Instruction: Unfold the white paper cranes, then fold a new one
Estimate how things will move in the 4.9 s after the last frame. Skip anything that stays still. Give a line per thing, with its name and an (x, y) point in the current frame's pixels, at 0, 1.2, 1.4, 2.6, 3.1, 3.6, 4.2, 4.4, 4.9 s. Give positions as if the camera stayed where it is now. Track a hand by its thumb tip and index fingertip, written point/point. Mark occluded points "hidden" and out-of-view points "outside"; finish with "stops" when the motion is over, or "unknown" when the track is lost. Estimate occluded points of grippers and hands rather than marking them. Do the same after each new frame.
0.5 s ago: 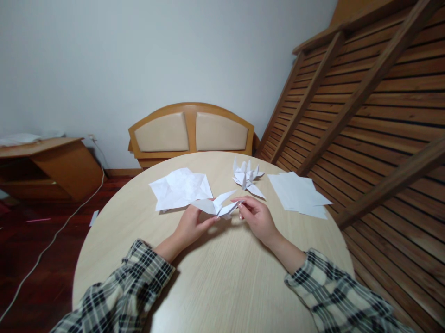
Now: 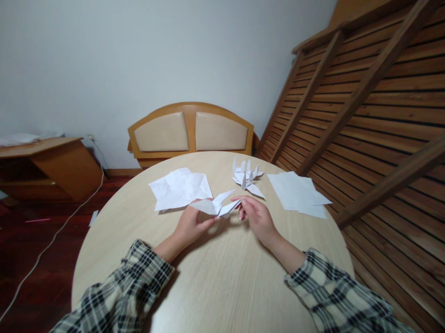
left hand: (216, 216)/(216, 207) (216, 210)/(215, 209) (219, 212)/(220, 211) (216, 214)/(220, 213) (219, 217)/(218, 213) (213, 216)/(216, 219) (215, 221)/(225, 213) (214, 221)/(225, 214) (216, 218)/(220, 215)
right hand: (242, 199)/(231, 201) (225, 212)/(228, 217) (221, 216)/(225, 214) (228, 212)/(226, 215) (232, 215)/(229, 219) (231, 215)/(225, 212) (226, 219)/(222, 215) (226, 220)/(222, 215) (226, 215)/(225, 214)

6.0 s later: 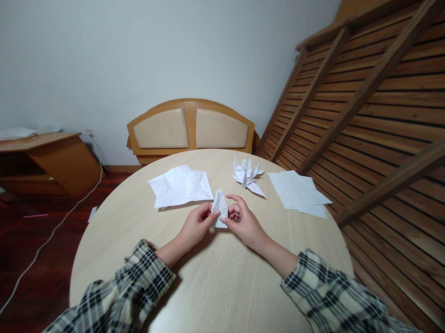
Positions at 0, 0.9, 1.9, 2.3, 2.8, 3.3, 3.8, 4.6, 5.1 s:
left hand: (219, 212)/(214, 219) (214, 208)/(213, 217) (211, 202)/(210, 209) (211, 203)/(209, 208) (220, 212)/(221, 213) (220, 214)/(222, 212) (217, 208)/(219, 220) (211, 204)/(212, 209) (216, 209)/(211, 215)
right hand: (222, 219)/(224, 198) (222, 217)/(222, 214) (219, 219)/(223, 209) (228, 209)/(231, 207) (225, 218)/(220, 212) (227, 212)/(224, 202) (226, 213)/(223, 207) (226, 217)/(219, 220) (219, 217)/(221, 214)

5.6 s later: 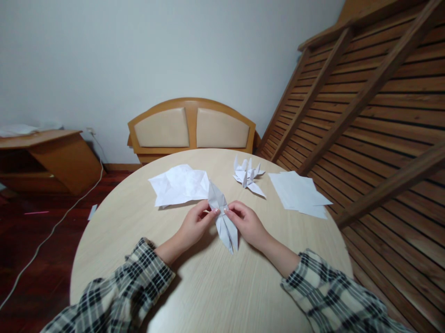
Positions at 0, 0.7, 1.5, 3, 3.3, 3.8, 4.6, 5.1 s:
left hand: (219, 210)/(218, 214) (220, 212)/(221, 212) (220, 212)/(217, 216) (217, 207)/(215, 213) (219, 211)/(212, 202) (221, 216)/(214, 208) (215, 204)/(212, 211) (212, 207)/(207, 205)
right hand: (224, 209)/(223, 216) (222, 214)/(223, 211) (223, 212)/(227, 209) (223, 212)/(223, 214) (221, 214)/(222, 210) (223, 212)/(224, 208) (226, 209)/(228, 207) (226, 208)/(229, 208)

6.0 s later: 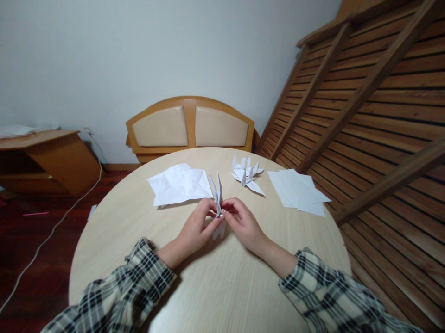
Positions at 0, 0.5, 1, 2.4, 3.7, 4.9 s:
white paper crane: (218, 205) (221, 207) (219, 206) (220, 206) (218, 211) (207, 209)
left hand: (221, 216)/(222, 212) (217, 211)/(220, 210) (212, 204)/(207, 204) (218, 209)/(213, 217) (216, 208)/(214, 212) (207, 202)/(209, 207)

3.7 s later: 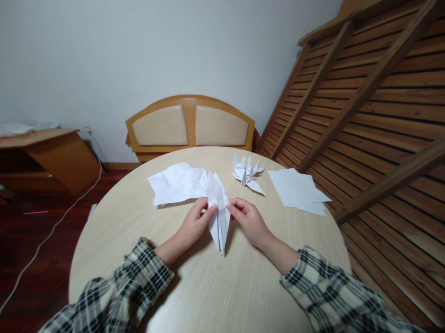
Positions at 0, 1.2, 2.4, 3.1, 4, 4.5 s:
white paper crane: (218, 210) (207, 208) (215, 209) (221, 204) (220, 207) (221, 210)
left hand: (216, 206)/(214, 211) (207, 200)/(209, 206) (212, 200)/(214, 202) (213, 200)/(212, 213) (213, 207)/(214, 205) (218, 208)/(214, 207)
right hand: (225, 205)/(225, 212) (223, 206)/(225, 210) (228, 202)/(235, 208) (228, 200)/(232, 208) (233, 207)/(225, 210) (226, 207)/(223, 206)

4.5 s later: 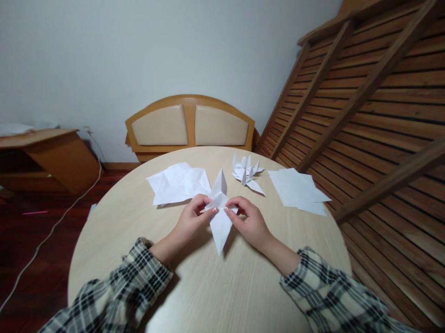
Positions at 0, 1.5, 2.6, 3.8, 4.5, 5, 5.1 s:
white paper crane: (220, 211) (211, 207) (221, 199) (217, 206) (226, 201) (227, 206) (226, 206)
left hand: (217, 209)/(214, 208) (205, 199)/(203, 201) (200, 191)/(214, 204) (207, 204)/(206, 200) (205, 199)/(202, 202) (204, 197)/(200, 201) (203, 197)/(199, 200)
right hand: (226, 209)/(223, 207) (225, 216)/(222, 204) (238, 193)/(237, 203) (233, 207)/(230, 211) (245, 188)/(247, 202) (250, 186)/(245, 195) (247, 188)/(245, 199)

